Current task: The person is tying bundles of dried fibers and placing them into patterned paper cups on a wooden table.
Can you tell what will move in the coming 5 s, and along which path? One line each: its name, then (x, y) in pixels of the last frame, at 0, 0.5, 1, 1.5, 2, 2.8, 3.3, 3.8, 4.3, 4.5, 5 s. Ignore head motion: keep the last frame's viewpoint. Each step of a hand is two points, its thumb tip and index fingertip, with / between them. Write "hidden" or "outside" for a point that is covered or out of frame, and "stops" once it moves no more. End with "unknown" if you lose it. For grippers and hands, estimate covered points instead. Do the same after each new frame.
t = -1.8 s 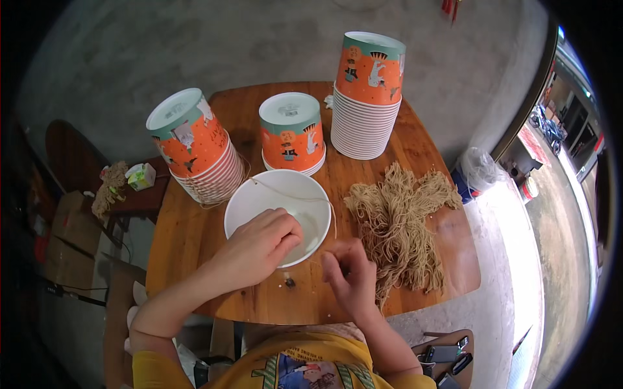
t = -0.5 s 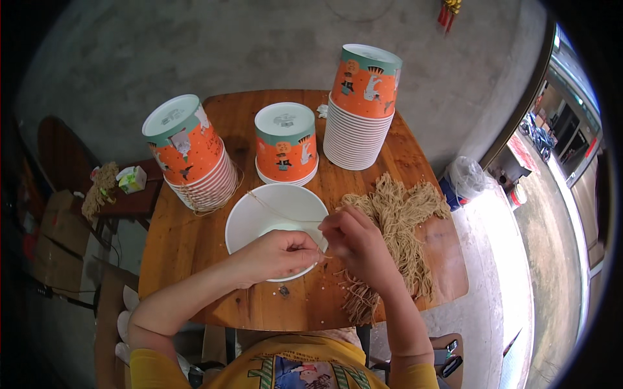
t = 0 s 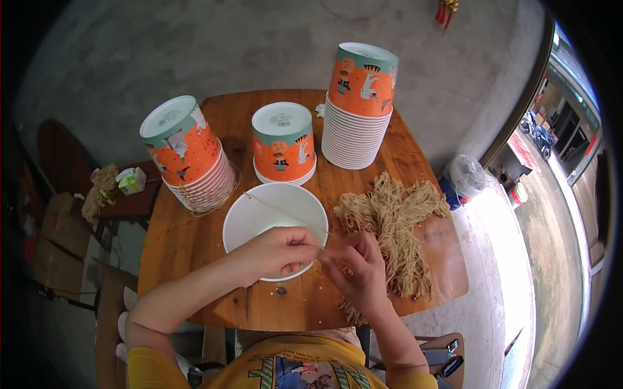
strand of jute twine: (292, 216) (275, 218) (320, 256) (316, 256) (312, 258) (318, 258) (321, 256) (324, 245) (326, 248) (323, 253) (314, 264)
left hand: (317, 252)/(315, 259) (310, 247)/(317, 247) (311, 257)/(312, 244) (309, 261)/(309, 255) (309, 260)/(304, 255) (313, 261)/(316, 229) (312, 261)/(317, 229) (315, 264)/(325, 231) (310, 264)/(317, 255) (309, 261)/(314, 256) (295, 256)/(306, 248)
right hand: (326, 262)/(329, 253) (315, 271)/(316, 261) (319, 264)/(324, 255) (320, 265)/(328, 262) (321, 268)/(325, 266) (323, 271)/(333, 261) (327, 270)/(331, 262) (326, 265)/(331, 260) (322, 276)/(327, 274) (316, 281)/(320, 278) (301, 292)/(308, 287)

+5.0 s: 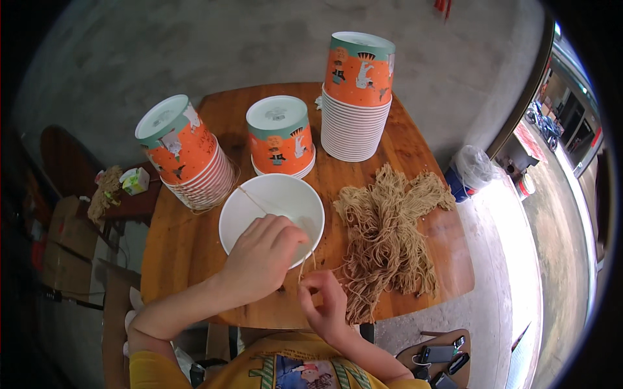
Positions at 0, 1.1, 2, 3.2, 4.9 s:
orange patterned paper bucket: (272, 220) (293, 212) (323, 216) (152, 121) (168, 137)
orange patterned paper bucket: (280, 135) (280, 135) (280, 135) (280, 135) (260, 131)
strand of jute twine: (310, 261) (300, 246) (316, 245) hidden hidden
left hand: (290, 253)/(300, 244) (294, 271)/(301, 270) (292, 255)/(289, 261) (120, 188)/(92, 111) (241, 195)/(230, 179)
right hand: (298, 289)/(305, 283) (305, 304)/(298, 293) (302, 317)/(295, 314) (232, 92)/(229, 99) (284, 129)/(285, 121)

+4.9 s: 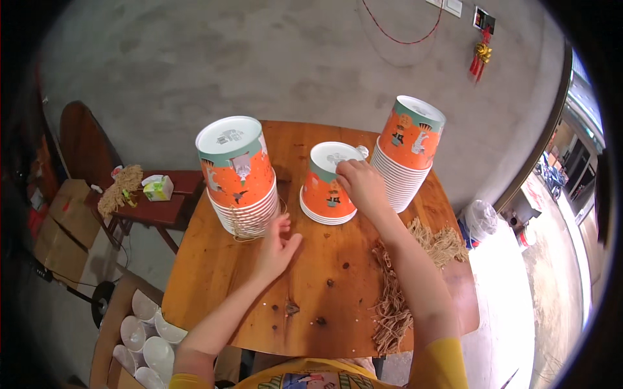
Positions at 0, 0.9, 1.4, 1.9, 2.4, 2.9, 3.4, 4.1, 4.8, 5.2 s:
orange patterned paper bucket: (330, 181) (337, 172) (368, 140) (360, 224) (347, 147) stops
orange patterned paper bucket: hidden hidden (296, 206) (280, 155) (279, 137) (308, 167) (314, 200) (317, 176) stops
orange patterned paper bucket: hidden hidden (298, 201) (282, 150) (286, 134) (318, 169) (361, 207) (387, 212) (359, 195) (323, 178)
orange patterned paper bucket: hidden hidden (317, 181) (318, 118) (336, 108) (363, 180) (398, 221) (419, 233) (382, 229) (389, 219)
left hand: (289, 232)/(279, 215) (304, 204)/(305, 205) (292, 198)/(298, 191) (283, 151)/(288, 144) (288, 142)/(296, 136) (297, 197)/(304, 198) (294, 217)/(290, 208) (362, 219)/(360, 205) (350, 204)/(342, 204) (283, 192)/(282, 186)
right hand: (341, 179)/(344, 172) (354, 172)/(357, 167) (406, 155)/(408, 146) (399, 241)/(394, 241) (350, 197)/(346, 197) (380, 219)/(383, 212) (414, 247)/(413, 246) (426, 262)/(426, 261) (397, 252)/(395, 254) (406, 251)/(400, 252)

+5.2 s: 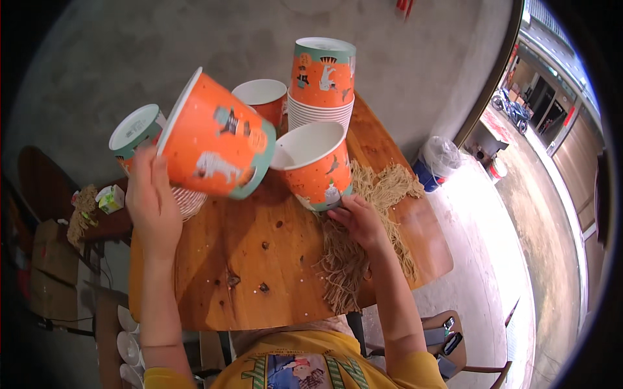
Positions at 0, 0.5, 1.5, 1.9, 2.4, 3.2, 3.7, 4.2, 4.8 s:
orange patterned paper bucket: (214, 138) (232, 229) (235, 228) stops
strand of jute twine: hidden hidden (298, 277) (265, 295) (254, 298) (252, 297) (258, 291) (276, 273) (269, 263)
left hand: (163, 162)/(165, 156) (233, 274)/(230, 268) (266, 296)/(272, 299) (261, 303)/(257, 299) (253, 307)/(245, 302) (247, 303)/(241, 299) (223, 283)/(221, 273) (250, 277)/(258, 259) (252, 277)/(264, 252)
right hand: (346, 196)/(341, 199) (340, 228)/(343, 224) (339, 261)/(339, 255) (273, 308)/(264, 287) (260, 300)/(259, 294) (258, 300)/(257, 299) (265, 290)/(266, 290) (275, 277)/(281, 275) (270, 267)/(276, 265)

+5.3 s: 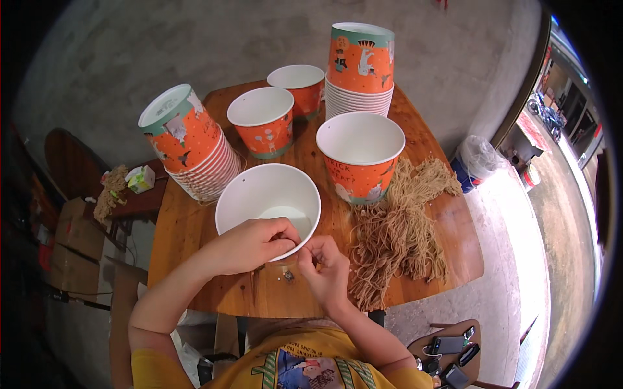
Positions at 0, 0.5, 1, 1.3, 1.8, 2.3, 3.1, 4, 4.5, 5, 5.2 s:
strand of jute twine: (300, 246) (307, 246) (303, 224) (315, 230) (315, 237) (300, 246) (316, 240) (319, 238) (315, 243) (315, 241) (318, 237)
left hand: (289, 242)/(293, 241) (287, 226)/(283, 226) (301, 238)/(308, 221) (305, 232)/(308, 232) (308, 234)/(312, 239) (308, 233)/(310, 237) (303, 240)/(310, 225) (301, 243)/(300, 236) (300, 241)/(300, 235) (301, 241)/(298, 232) (303, 238)/(300, 222)
right hand: (299, 251)/(305, 250) (319, 239)/(323, 233) (304, 227)/(304, 228) (320, 212)/(318, 221) (332, 221)/(328, 216) (303, 252)/(309, 245) (312, 247)/(316, 231) (311, 244)/(317, 239) (310, 246)/(317, 242) (310, 244)/(319, 241) (313, 241)/(320, 239)

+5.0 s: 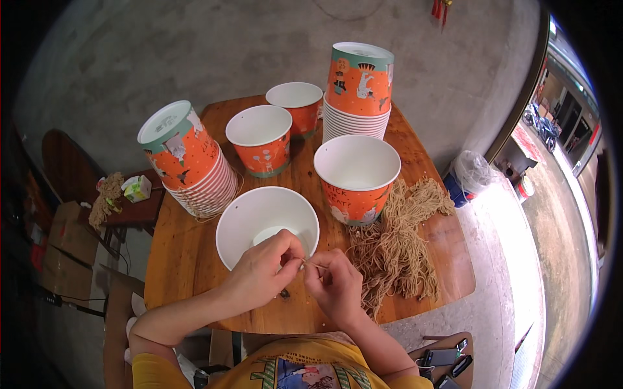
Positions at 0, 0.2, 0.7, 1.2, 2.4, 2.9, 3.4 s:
orange patterned paper bucket: (267, 231) (267, 231) (267, 231) (267, 231) (267, 231) (267, 231) (280, 234)
left hand: (298, 264)/(295, 256) (300, 262)/(298, 246) (307, 260)/(304, 236) (313, 260)/(310, 231) (313, 264)/(311, 231) (313, 266)/(317, 239) (308, 266)/(313, 260)
right hand: (307, 266)/(316, 264) (309, 264)/(316, 261) (321, 268)/(323, 261) (333, 272)/(327, 256) (328, 259)/(326, 259) (329, 255)/(325, 259) (332, 274)/(332, 275)

